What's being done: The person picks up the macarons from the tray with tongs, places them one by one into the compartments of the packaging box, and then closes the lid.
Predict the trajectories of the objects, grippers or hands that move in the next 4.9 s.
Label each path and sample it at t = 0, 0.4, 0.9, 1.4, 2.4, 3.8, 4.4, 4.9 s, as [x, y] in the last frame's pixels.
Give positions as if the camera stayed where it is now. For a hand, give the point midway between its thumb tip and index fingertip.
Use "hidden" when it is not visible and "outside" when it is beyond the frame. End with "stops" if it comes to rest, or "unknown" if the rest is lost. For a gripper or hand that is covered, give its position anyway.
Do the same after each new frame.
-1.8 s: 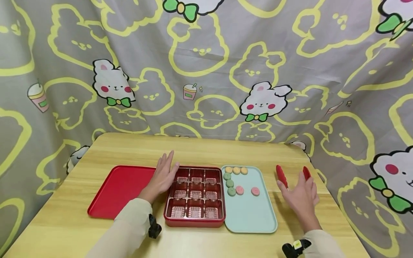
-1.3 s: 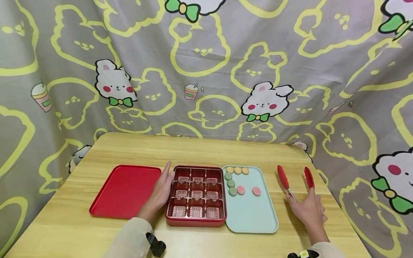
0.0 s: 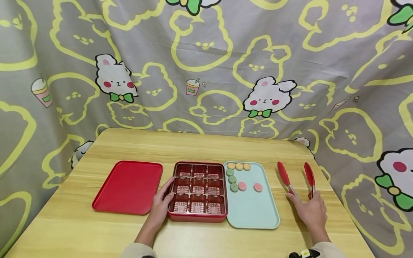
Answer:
red-tipped metal tongs: [299, 187] [294, 188] [287, 188] [278, 184] [262, 179] [257, 176] [251, 176] [239, 178]
yellow macaron: [247, 166] [247, 166] [247, 166] [247, 166] [247, 166] [246, 165] [237, 165] [225, 166]
right hand: [306, 193] [300, 197] [299, 197] [290, 194] [275, 187] [272, 185] [264, 185] [255, 187]

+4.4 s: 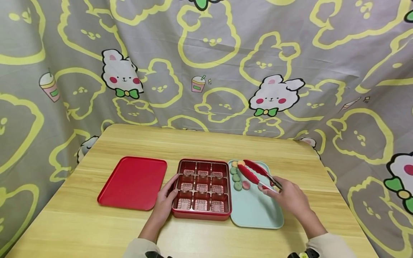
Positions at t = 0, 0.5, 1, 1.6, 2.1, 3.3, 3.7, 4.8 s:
red-tipped metal tongs: [263, 178] [254, 179] [248, 181] [248, 182] [255, 180] [263, 177] [263, 177] [260, 174]
yellow macaron: [241, 163] [230, 164] [222, 168] [217, 173] stops
right hand: [269, 185] [260, 186] [253, 188] [254, 187] [260, 187] [270, 185] [269, 184] [267, 182]

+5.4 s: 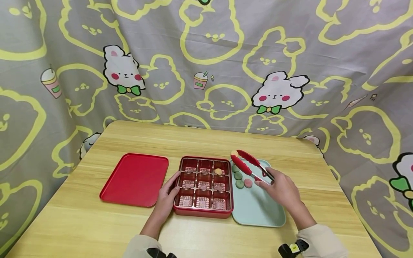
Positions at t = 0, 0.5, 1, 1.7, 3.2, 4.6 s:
red-tipped metal tongs: [257, 169] [246, 172] [236, 177] [236, 178] [256, 173] [262, 174]
yellow macaron: [235, 153] [222, 157] [211, 164] [205, 171] stops
right hand: [262, 176] [250, 179] [241, 184] [242, 184] [262, 179] [268, 181]

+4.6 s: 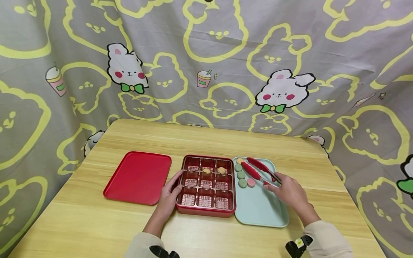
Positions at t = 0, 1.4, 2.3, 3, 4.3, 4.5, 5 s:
red-tipped metal tongs: [265, 174] [263, 172] [263, 171] [262, 171] [259, 164] [256, 163] [246, 165]
yellow macaron: [240, 161] [240, 161] [240, 161] [241, 161] [237, 152] [233, 151] [223, 153]
right hand: [272, 181] [270, 179] [271, 178] [270, 179] [266, 170] [263, 170] [252, 172]

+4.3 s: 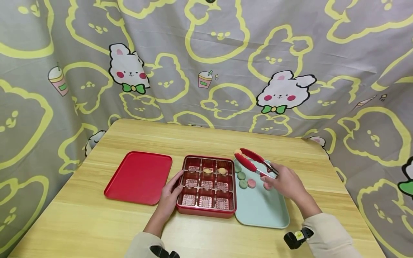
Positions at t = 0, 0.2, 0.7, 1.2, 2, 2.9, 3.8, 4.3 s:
red-tipped metal tongs: [260, 165] [257, 164] [247, 165] [233, 167] [222, 171] [231, 169] [252, 171] [262, 176]
yellow macaron: [238, 153] [234, 152] [223, 153] [209, 155] [197, 162] [195, 169] stops
right hand: [267, 171] [264, 171] [252, 173] [238, 175] [228, 176] [235, 176] [256, 180] [268, 183]

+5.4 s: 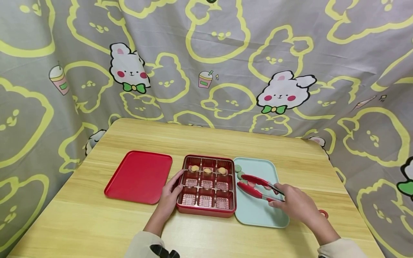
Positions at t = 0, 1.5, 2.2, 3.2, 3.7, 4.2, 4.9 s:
green macaron: [243, 182] [242, 174] hidden [242, 182] [242, 182] [241, 181] [240, 172]
right hand: [273, 197] [275, 191] [267, 189] [273, 196] [272, 198] [272, 199] [274, 191]

